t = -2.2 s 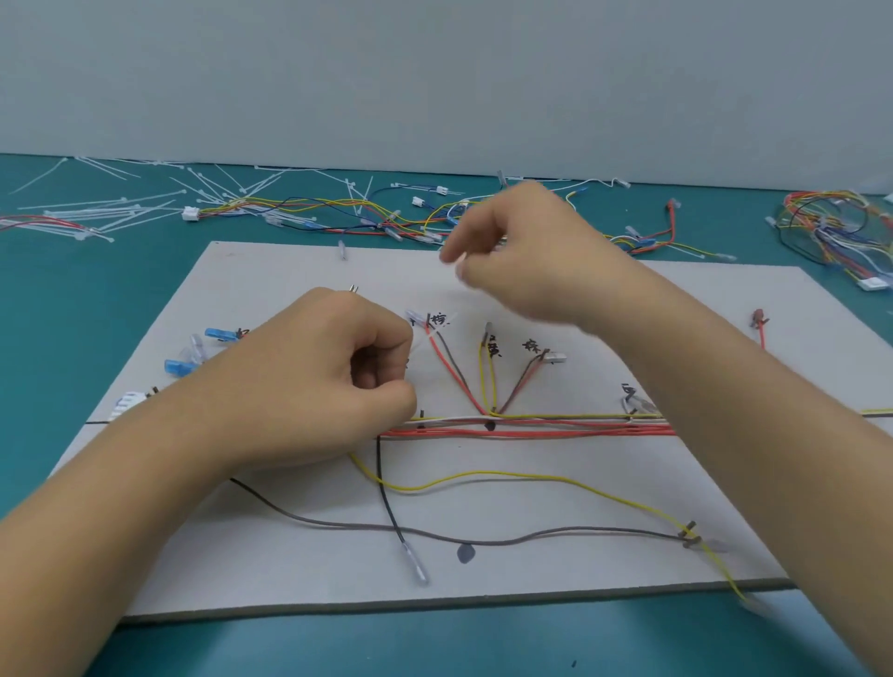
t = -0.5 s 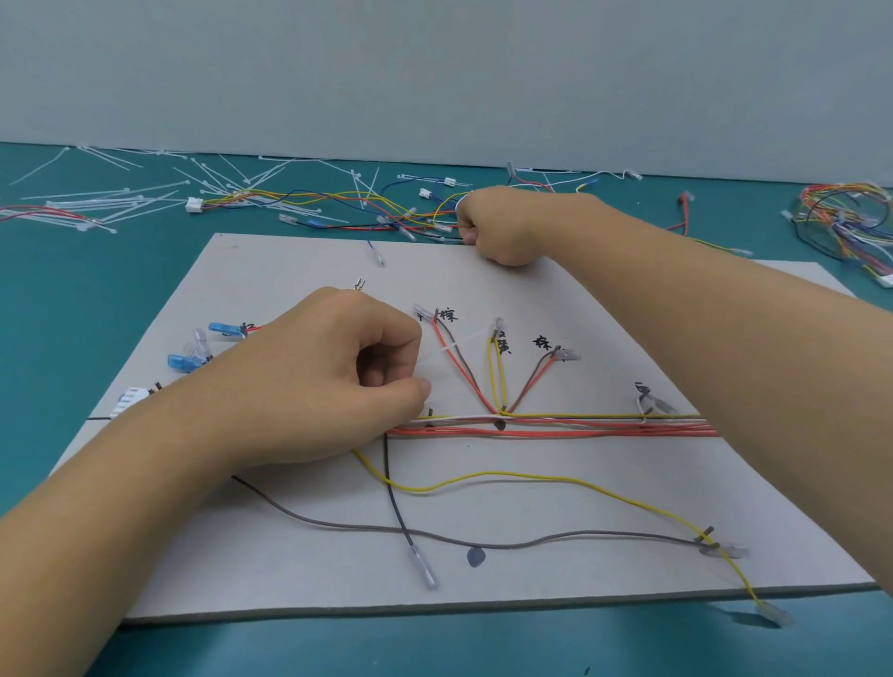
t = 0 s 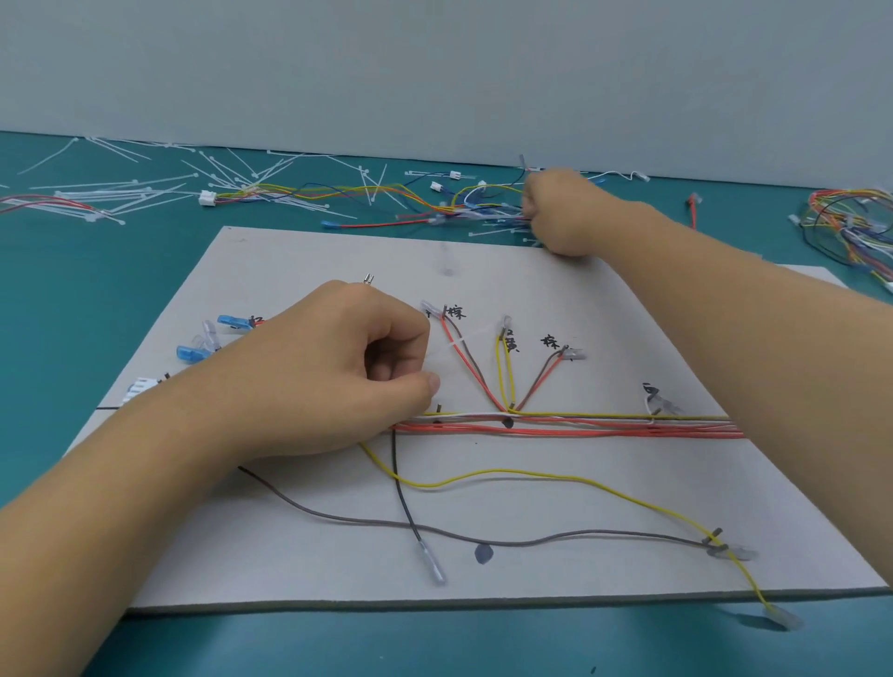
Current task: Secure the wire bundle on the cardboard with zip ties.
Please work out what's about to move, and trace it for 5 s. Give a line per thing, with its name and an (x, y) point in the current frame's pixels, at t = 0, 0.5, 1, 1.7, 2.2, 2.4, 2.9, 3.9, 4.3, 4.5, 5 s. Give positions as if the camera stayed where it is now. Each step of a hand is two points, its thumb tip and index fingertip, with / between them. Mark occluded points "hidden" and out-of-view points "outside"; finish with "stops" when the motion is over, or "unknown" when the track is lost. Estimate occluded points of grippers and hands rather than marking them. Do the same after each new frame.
white zip tie: (497, 232) (497, 232) (497, 230) (458, 153) (495, 309) (510, 308) (476, 336) (468, 357) (466, 366) (458, 359) (474, 351)
left hand: (428, 380)/(389, 386) (435, 383)/(396, 388) (434, 382)/(397, 387) (413, 345)/(398, 360) (395, 343)/(394, 348) (384, 330)/(418, 284) (452, 347)/(442, 327) (487, 376)/(459, 401) (486, 378)/(460, 403) (480, 363)/(457, 390) (442, 409)/(434, 406)
right hand: (549, 211)/(536, 219) (530, 213)/(513, 202) (539, 213)/(511, 216) (525, 172)/(496, 183) (507, 313)/(501, 285) (539, 314)/(520, 296) (509, 353)/(510, 312) (497, 321)/(484, 309) (492, 327)/(483, 319) (487, 312)/(484, 310) (511, 284)/(507, 284)

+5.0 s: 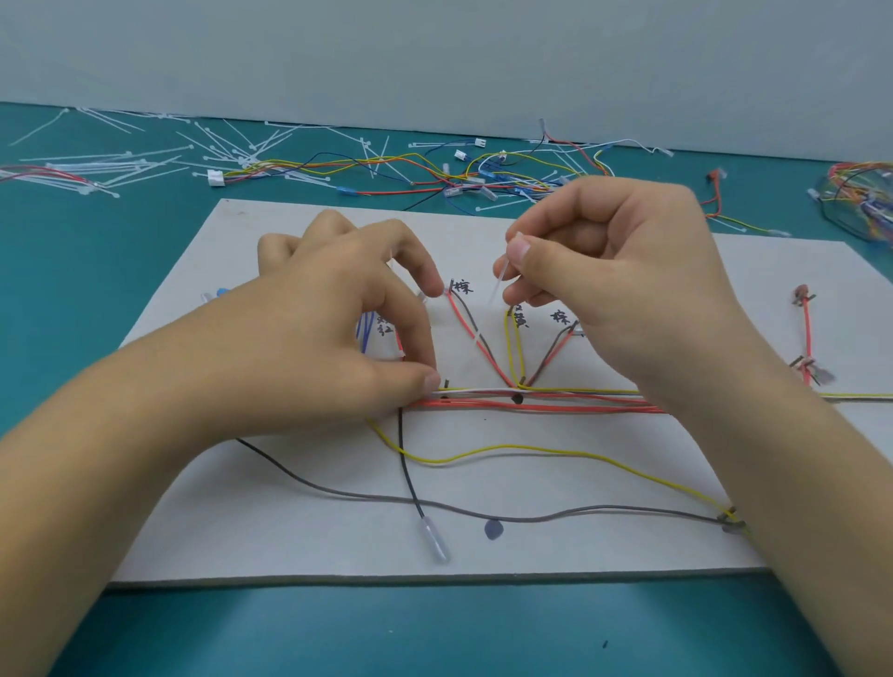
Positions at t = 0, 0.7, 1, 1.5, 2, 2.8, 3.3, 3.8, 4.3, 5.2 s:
white zip tie: (483, 324) (459, 349) (460, 351) (459, 363) (461, 351) (466, 376) (467, 378) (456, 421) (454, 424) (463, 383)
left hand: (450, 383)/(442, 381) (448, 405)/(435, 392) (458, 419)/(439, 380) (470, 442)/(436, 422) (465, 380)/(432, 393) (473, 333)/(457, 349) (457, 318)/(449, 335) (458, 401)/(470, 378) (432, 446)/(468, 427) (462, 389)/(464, 381)
right hand: (522, 255)/(518, 254) (477, 305)/(479, 304) (475, 310)/(473, 308) (477, 311)/(474, 312) (471, 316)/(472, 319) (459, 353)/(470, 360) (468, 361)/(469, 367) (471, 359)/(468, 361) (469, 356)/(472, 362) (470, 367)/(474, 370)

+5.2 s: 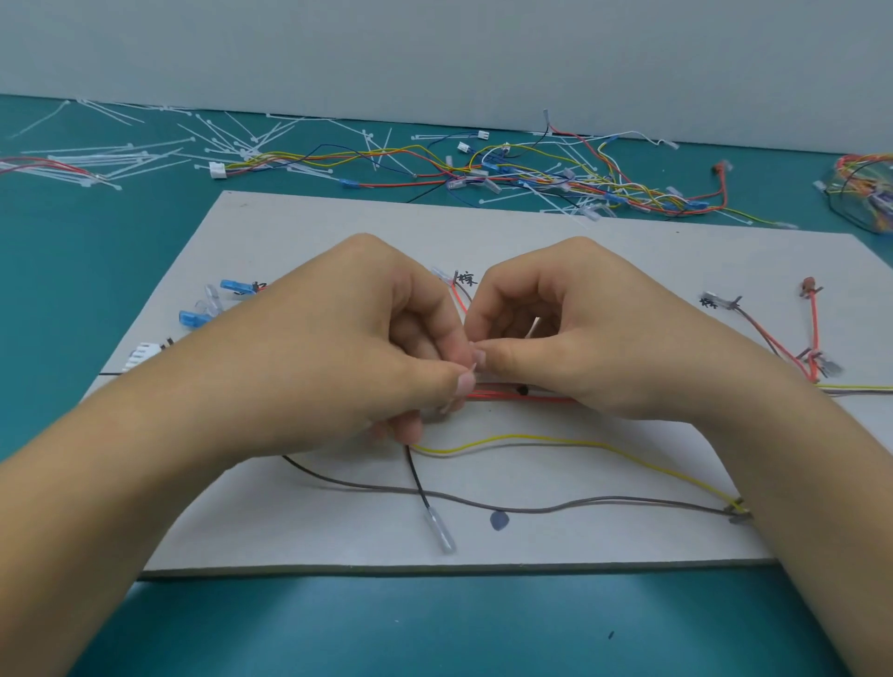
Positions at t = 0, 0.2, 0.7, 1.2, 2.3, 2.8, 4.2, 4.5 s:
white zip tie: (467, 374) (463, 369) (461, 367) (464, 362) (466, 351) (465, 349) (463, 357) (466, 358)
left hand: (467, 379)/(469, 371) (452, 376)/(458, 372) (443, 370)/(452, 375) (446, 367)/(455, 370) (448, 353)/(442, 311) (445, 351)/(439, 310) (449, 348)/(439, 317) (453, 351)/(439, 335)

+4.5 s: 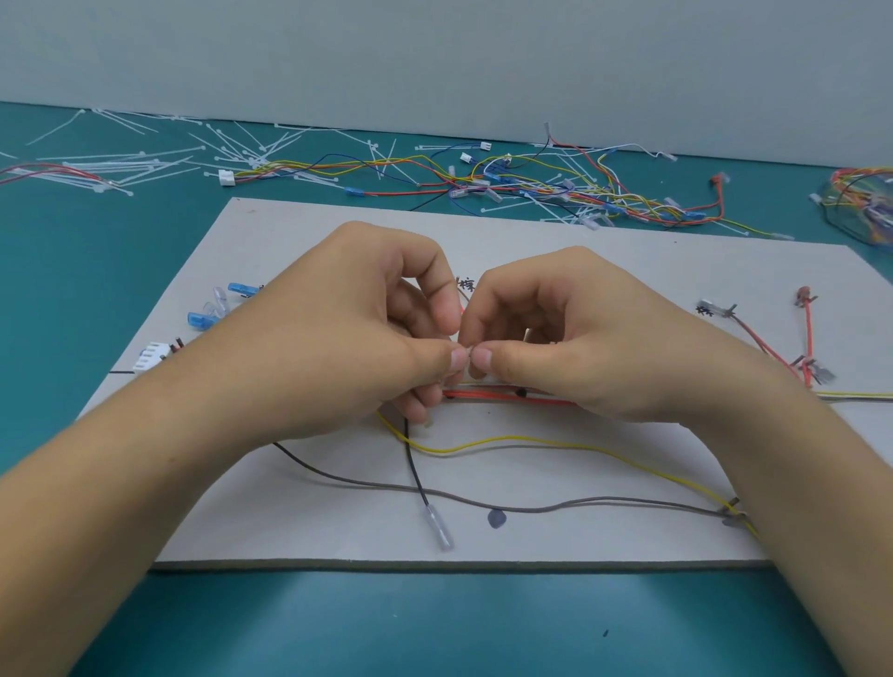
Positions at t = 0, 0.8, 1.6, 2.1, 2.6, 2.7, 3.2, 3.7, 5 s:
white zip tie: (466, 360) (467, 356) (469, 363) (471, 361) (465, 353) (465, 354) (470, 341) (483, 326) (465, 328)
left hand: (453, 354)/(440, 338) (460, 359)/(448, 343) (462, 370)/(457, 334) (479, 377)/(469, 335) (465, 365)/(457, 330) (464, 365)/(456, 333) (461, 379)/(464, 353) (458, 378)/(474, 333) (464, 374)/(476, 336)
right hand: (477, 358)/(476, 362) (482, 352)/(480, 361) (488, 355)/(486, 362) (494, 350)/(488, 356) (493, 325)/(489, 334) (495, 319)/(490, 330) (499, 307)/(495, 314) (517, 282)/(513, 291) (471, 341)/(478, 339)

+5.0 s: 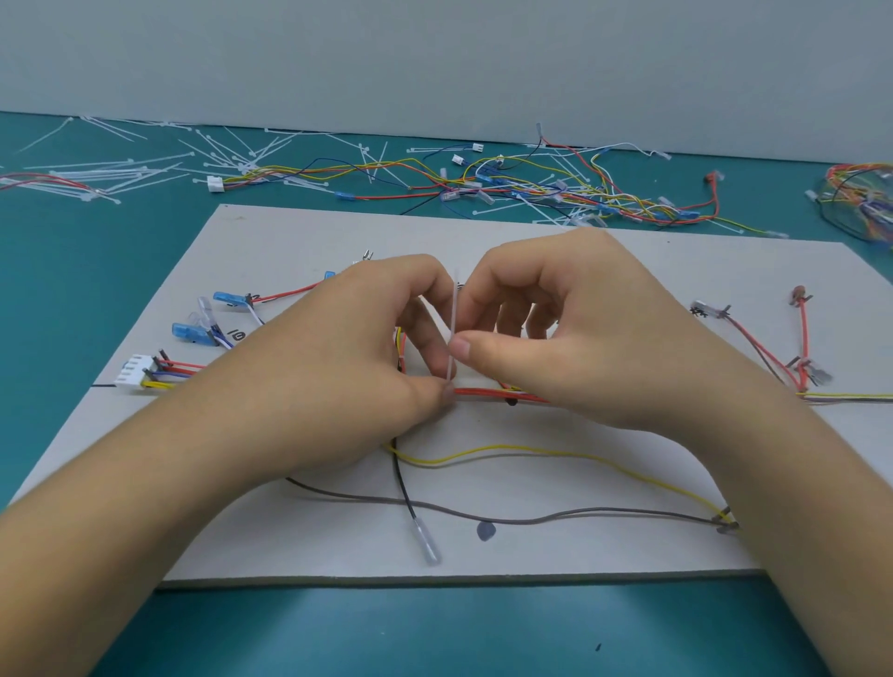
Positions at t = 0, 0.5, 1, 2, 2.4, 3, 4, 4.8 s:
white zip tie: (452, 335) (462, 346) (461, 356) (456, 346) (453, 348) (426, 340) (409, 338) (407, 332)
left hand: (452, 381)/(463, 343) (448, 384)/(466, 349) (449, 385)/(465, 357) (455, 393)/(441, 391) (444, 393)/(434, 397) (413, 395)/(422, 385) (421, 403)/(415, 388) (433, 397)/(411, 387)
right hand: (459, 348)/(466, 347) (474, 353)/(476, 358) (493, 345)/(486, 356) (522, 383)/(529, 388) (532, 379)/(537, 393) (504, 375)/(507, 385) (483, 386)/(489, 397) (476, 385)/(490, 391)

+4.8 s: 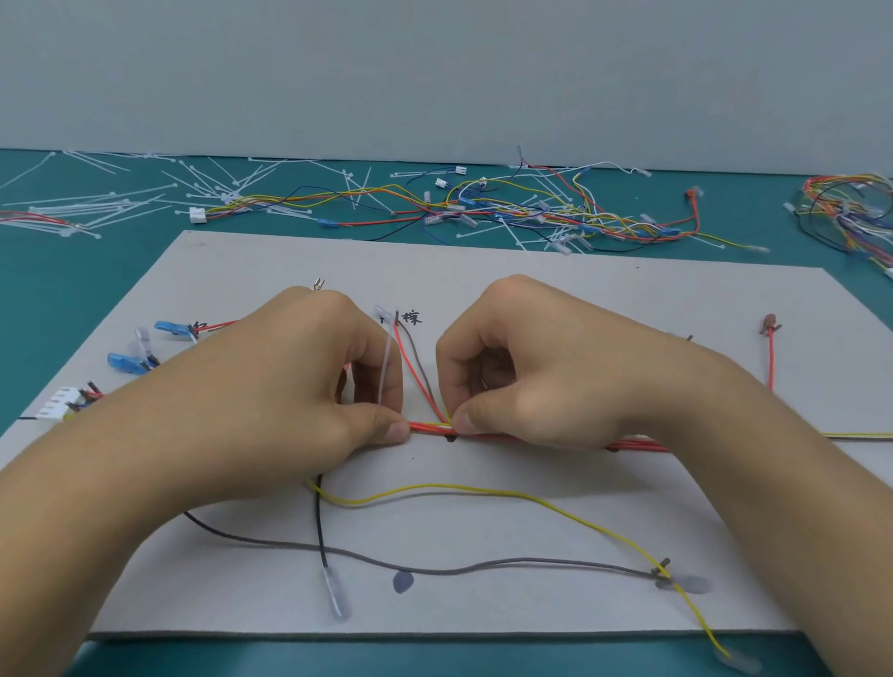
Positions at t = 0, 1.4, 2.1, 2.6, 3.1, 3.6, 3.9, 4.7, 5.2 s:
loose multicolored wire harness: (460, 214) (518, 186) (507, 207) (517, 210) (524, 211) (540, 200) (539, 209) (542, 212) (534, 213)
left hand: (415, 431)/(392, 423) (434, 385)/(400, 412) (429, 389)/(396, 413) (428, 389)/(405, 408) (427, 392)/(405, 410) (428, 387)/(408, 403) stops
right hand: (459, 418)/(472, 424) (408, 203)/(397, 211) (404, 196)/(405, 183) (396, 196)/(396, 190) (401, 203)/(392, 206) (401, 191)/(398, 186) (388, 213)/(400, 204) (406, 225)/(402, 222) (387, 208)/(370, 212)

